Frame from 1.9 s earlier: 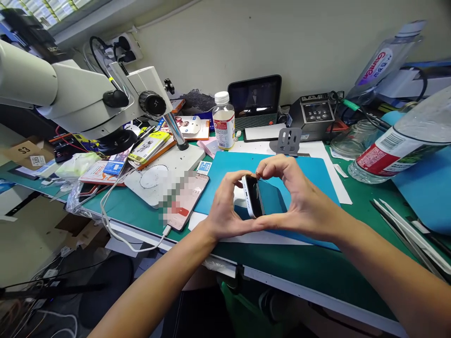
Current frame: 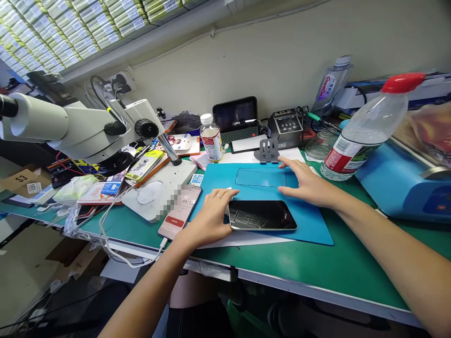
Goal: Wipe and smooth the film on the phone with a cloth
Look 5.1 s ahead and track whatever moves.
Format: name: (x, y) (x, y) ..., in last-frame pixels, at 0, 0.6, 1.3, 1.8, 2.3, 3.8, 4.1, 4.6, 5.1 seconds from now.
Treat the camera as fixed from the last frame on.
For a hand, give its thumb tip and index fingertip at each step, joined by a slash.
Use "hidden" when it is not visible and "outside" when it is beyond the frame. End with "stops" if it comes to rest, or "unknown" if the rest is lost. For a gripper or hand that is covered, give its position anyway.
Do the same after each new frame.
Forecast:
small white wiping cloth: (227, 192) (225, 197) (246, 210) (236, 207) (242, 211) (276, 201) (279, 200) (272, 221) (260, 215)
left hand: (234, 220)/(241, 192) (222, 199)/(228, 199) (252, 244)/(252, 216) (246, 239)/(243, 209) (258, 245)/(248, 213) (314, 241)/(281, 206) (319, 239)/(287, 204) (285, 256)/(277, 225) (263, 242)/(263, 216)
right hand: (276, 185)/(274, 156) (261, 225)/(245, 191) (267, 199)/(247, 184) (267, 197)/(248, 184) (270, 193)/(249, 183) (288, 178)/(255, 184) (290, 179)/(255, 177) (286, 182)/(253, 181) (287, 184)/(254, 183)

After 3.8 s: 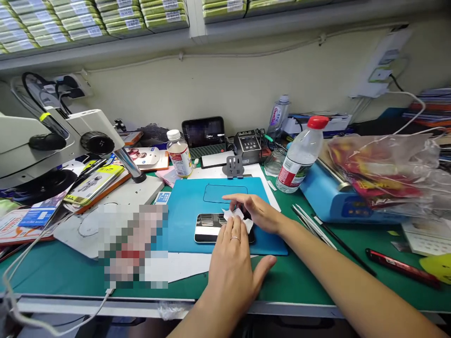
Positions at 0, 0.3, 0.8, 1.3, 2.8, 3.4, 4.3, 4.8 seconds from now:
small white wiping cloth: (238, 218) (240, 216) (234, 240) (223, 234) (214, 234) (200, 217) (241, 216) (250, 240)
left hand: (270, 254)/(243, 221) (274, 251)/(248, 219) (246, 275)/(240, 241) (227, 263)/(227, 234) (224, 270)/(217, 237) (232, 244)/(207, 216) (284, 248)/(254, 225) (287, 289)/(257, 240)

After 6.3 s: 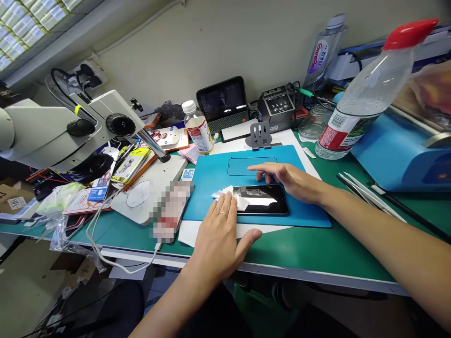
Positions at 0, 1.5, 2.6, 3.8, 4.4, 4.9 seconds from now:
small white wiping cloth: (231, 196) (277, 194) (271, 189) (242, 189) (229, 195) (266, 181)
left hand: (258, 224)/(235, 194) (346, 253)/(283, 197) (320, 214)/(273, 183) (285, 210)/(258, 188) (251, 223)/(238, 197) (314, 212)/(284, 184)
right hand: (282, 164)/(246, 171) (285, 163)/(248, 171) (292, 162)/(251, 170) (256, 185)/(242, 179) (275, 173)/(246, 167) (286, 164)/(249, 164)

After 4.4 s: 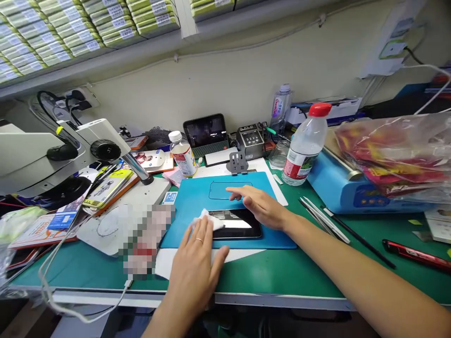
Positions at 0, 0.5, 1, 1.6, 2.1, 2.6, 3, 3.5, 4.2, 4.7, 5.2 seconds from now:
small white wiping cloth: (209, 220) (239, 206) (210, 229) (236, 210) (196, 222) (238, 218) (236, 203) (201, 218) (227, 207) (192, 212) (193, 197)
left hand: (227, 248)/(216, 221) (280, 234)/(257, 209) (219, 261)/(214, 230) (263, 234)/(245, 209) (210, 254)/(205, 225) (274, 261)/(251, 224) (281, 238)/(252, 205) (229, 257)/(213, 223) (283, 246)/(244, 208) (208, 236)/(206, 217) (200, 200)/(203, 200)
right hand: (245, 200)/(224, 192) (252, 193)/(227, 189) (256, 189)/(228, 187) (257, 187)/(230, 186) (252, 191)/(225, 191) (255, 189)/(228, 189) (259, 189)/(231, 190) (250, 190)/(232, 196) (239, 196)/(240, 173) (238, 195)/(238, 173) (240, 199)/(236, 174)

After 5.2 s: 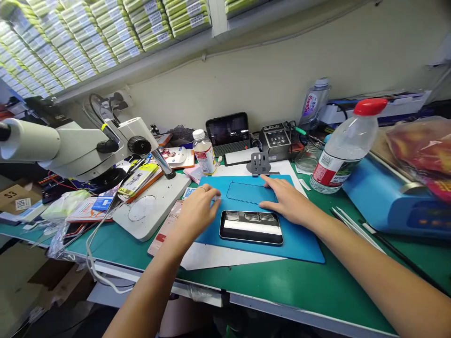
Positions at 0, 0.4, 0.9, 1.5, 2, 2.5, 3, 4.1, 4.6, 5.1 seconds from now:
clear screen protector film: (251, 193) (254, 189) (248, 191) (254, 199) (259, 215) (253, 222) (250, 223) stops
left hand: (219, 199)/(221, 198) (239, 196)/(238, 202) (256, 193)/(243, 174) (237, 227)/(234, 194) (243, 236)/(245, 203) (231, 240)/(225, 205) (227, 235)/(225, 205) stops
right hand: (260, 201)/(257, 176) (262, 197)/(261, 169) (258, 197)/(253, 171) (274, 226)/(262, 168) (273, 235)/(259, 195) (274, 244)/(257, 200) (272, 243)/(258, 203) (272, 249)/(261, 214) (273, 249)/(261, 213) (276, 247)/(261, 212)

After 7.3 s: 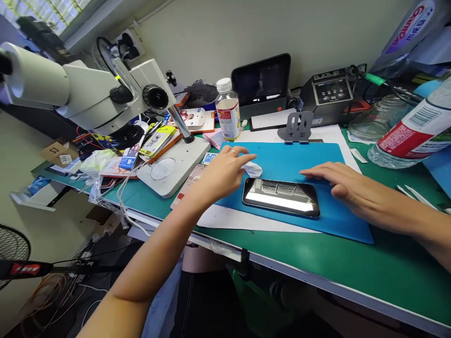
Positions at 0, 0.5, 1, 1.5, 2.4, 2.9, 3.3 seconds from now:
small white wiping cloth: (252, 170) (235, 172) (251, 182) (256, 190) (268, 200) (253, 189) (299, 203)
left hand: (241, 167)/(253, 160) (225, 174)/(229, 175) (238, 181)/(244, 182) (244, 189)/(248, 190) (254, 210)/(272, 203) (246, 197)/(258, 193) (292, 222)/(309, 210)
right hand: (327, 187)/(297, 174) (335, 185)/(298, 174) (337, 185)/(298, 174) (324, 192)/(296, 177) (335, 188)/(296, 174) (343, 186)/(299, 175) (344, 185)/(299, 172)

